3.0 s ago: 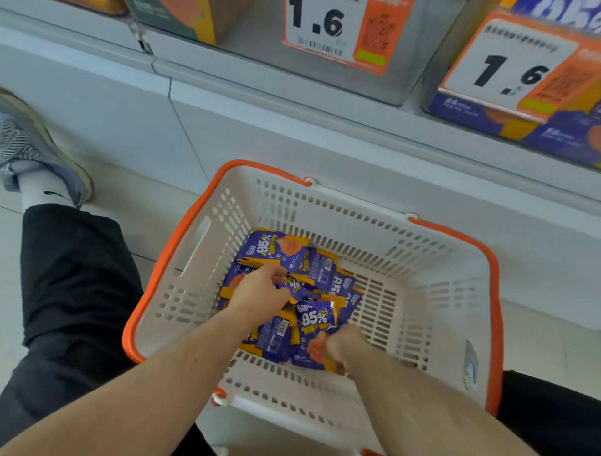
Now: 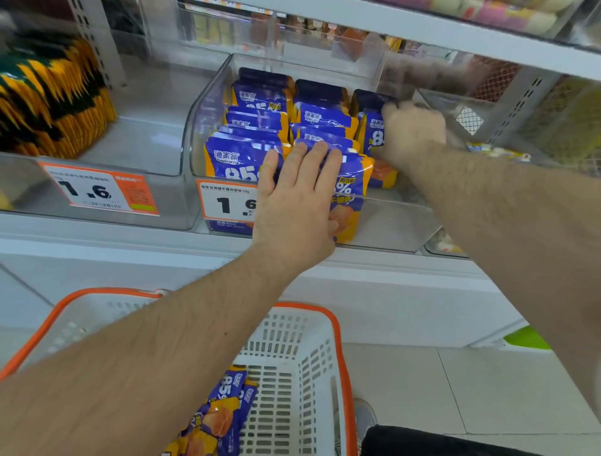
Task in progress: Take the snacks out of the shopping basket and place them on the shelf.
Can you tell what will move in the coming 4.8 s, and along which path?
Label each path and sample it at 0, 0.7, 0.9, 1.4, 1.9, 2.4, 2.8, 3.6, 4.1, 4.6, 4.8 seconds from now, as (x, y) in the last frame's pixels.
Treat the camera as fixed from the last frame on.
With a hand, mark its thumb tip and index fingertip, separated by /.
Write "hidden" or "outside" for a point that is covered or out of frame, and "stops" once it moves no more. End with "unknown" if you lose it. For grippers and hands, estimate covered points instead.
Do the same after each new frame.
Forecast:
purple and yellow snack packet: (378, 152) (384, 219) stops
purple and yellow snack packet: hidden hidden hidden hidden (181, 409) (201, 365) (270, 323) (408, 163) (380, 144) stops
left hand: (334, 213)/(323, 153) (336, 221)/(322, 149) (278, 292)/(265, 234) (152, 407)/(155, 384) (136, 408)/(135, 402) (204, 380)/(201, 382) (269, 335)/(269, 304) (293, 258)/(305, 187) (294, 253)/(308, 187) (216, 356)/(214, 302) (167, 405)/(173, 366)
right hand: (385, 146)/(395, 117) (383, 132)/(379, 132) (268, 222)/(272, 224) (198, 411)/(200, 420) (203, 424)/(208, 413) (224, 386)/(222, 377) (282, 320)/(280, 261) (420, 152)/(428, 119) (386, 182)/(389, 174) (242, 296)/(241, 297) (226, 375)/(226, 387)

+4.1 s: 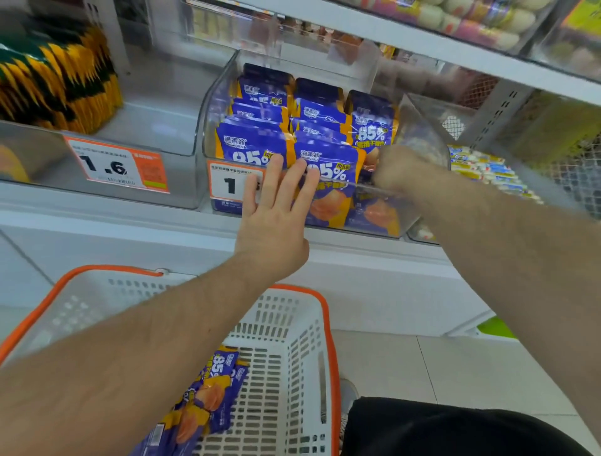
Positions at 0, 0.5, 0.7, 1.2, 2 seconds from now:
purple and yellow snack packet: hidden hidden (207, 382) (213, 378) (279, 295)
left hand: (291, 234)/(306, 173) (214, 327)/(214, 279) (167, 373)/(172, 339) (140, 387)/(141, 371) (274, 293)/(270, 270)
right hand: (375, 175)/(378, 169) (242, 271)/(240, 273) (221, 349)/(221, 360) (192, 426)/(197, 411) (289, 287)/(287, 241)

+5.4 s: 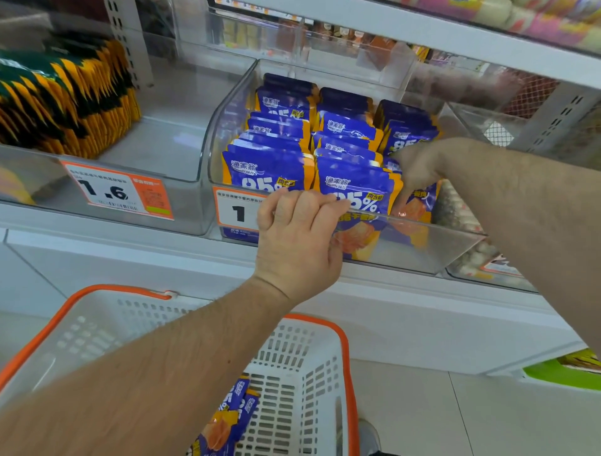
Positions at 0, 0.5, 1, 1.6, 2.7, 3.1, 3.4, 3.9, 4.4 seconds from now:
purple and yellow snack packet: hidden hidden (395, 158) (396, 155) (404, 163) (402, 161) (407, 163) (410, 170) (410, 170)
left hand: (329, 229)/(336, 198) (329, 231)/(337, 198) (331, 232)/(338, 200) (332, 235)/(338, 201) (323, 249)/(332, 202) (324, 248)/(331, 203) (324, 250)/(332, 204) (250, 326)/(258, 277) (99, 411)/(105, 387)

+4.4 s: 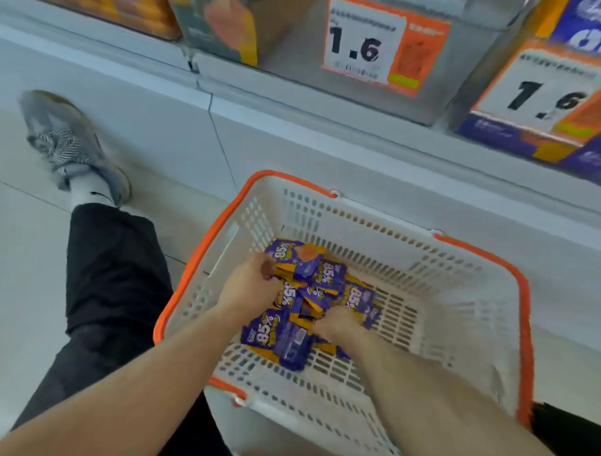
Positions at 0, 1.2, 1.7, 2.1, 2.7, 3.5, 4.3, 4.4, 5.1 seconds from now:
purple and yellow snack packet: (315, 305) (512, 279) outside outside outside outside stops
purple and yellow snack packet: hidden hidden hidden hidden hidden hidden (327, 312) (340, 325) (581, 264)
left hand: (273, 279)/(274, 262) (500, 278)/(529, 279) outside outside outside (299, 278)/(301, 246) (304, 295)/(301, 297) (331, 301)/(328, 310) (563, 278)/(562, 220)
right hand: (313, 326)/(323, 325) (573, 273)/(574, 230) unknown

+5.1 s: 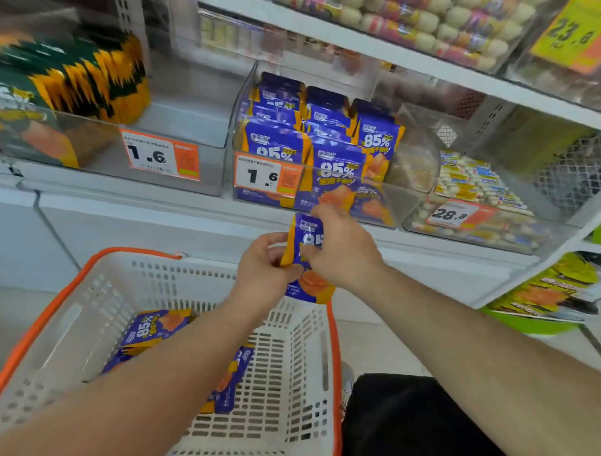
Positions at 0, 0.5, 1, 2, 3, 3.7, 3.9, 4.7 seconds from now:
purple and yellow snack packet: (309, 259) (410, 132) (374, 142) stops
purple and yellow snack packet: hidden hidden hidden (208, 384) (220, 362) (307, 226) (385, 160) (379, 202)
left hand: (300, 268)/(291, 236) (320, 224)/(327, 162) (309, 242)/(319, 181) (174, 341)/(178, 322) (204, 340)/(201, 353) (309, 238)/(315, 226) (327, 232)/(321, 164) (317, 236)/(323, 208)
right hand: (302, 243)/(309, 212) (430, 110)/(438, 95) (393, 150)/(389, 145) (221, 382)/(230, 375) (227, 362)/(232, 354) (307, 212)/(309, 183) (398, 153)/(407, 129) (372, 172)/(375, 173)

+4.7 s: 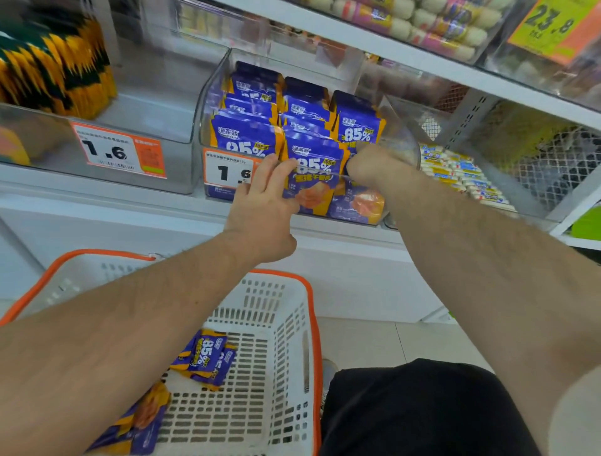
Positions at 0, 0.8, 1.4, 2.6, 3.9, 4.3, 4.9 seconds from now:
purple and yellow snack packet: (202, 353) (202, 353) (197, 356) (379, 141) (351, 134) stops
purple and yellow snack packet: (219, 369) (219, 369) (219, 369) (219, 369) (219, 369) (203, 361) (221, 351)
left hand: (293, 235)/(300, 206) (195, 318)/(205, 291) (141, 349)/(150, 330) (310, 212)/(307, 163) (184, 322)/(184, 291) (148, 342)/(155, 322) (165, 347)/(170, 325)
right hand: (351, 168)/(354, 169) (210, 302)/(209, 302) (198, 357)/(202, 358) (416, 128)/(408, 116) (218, 279)/(215, 285) (192, 357)/(220, 341) (226, 367)/(238, 328)

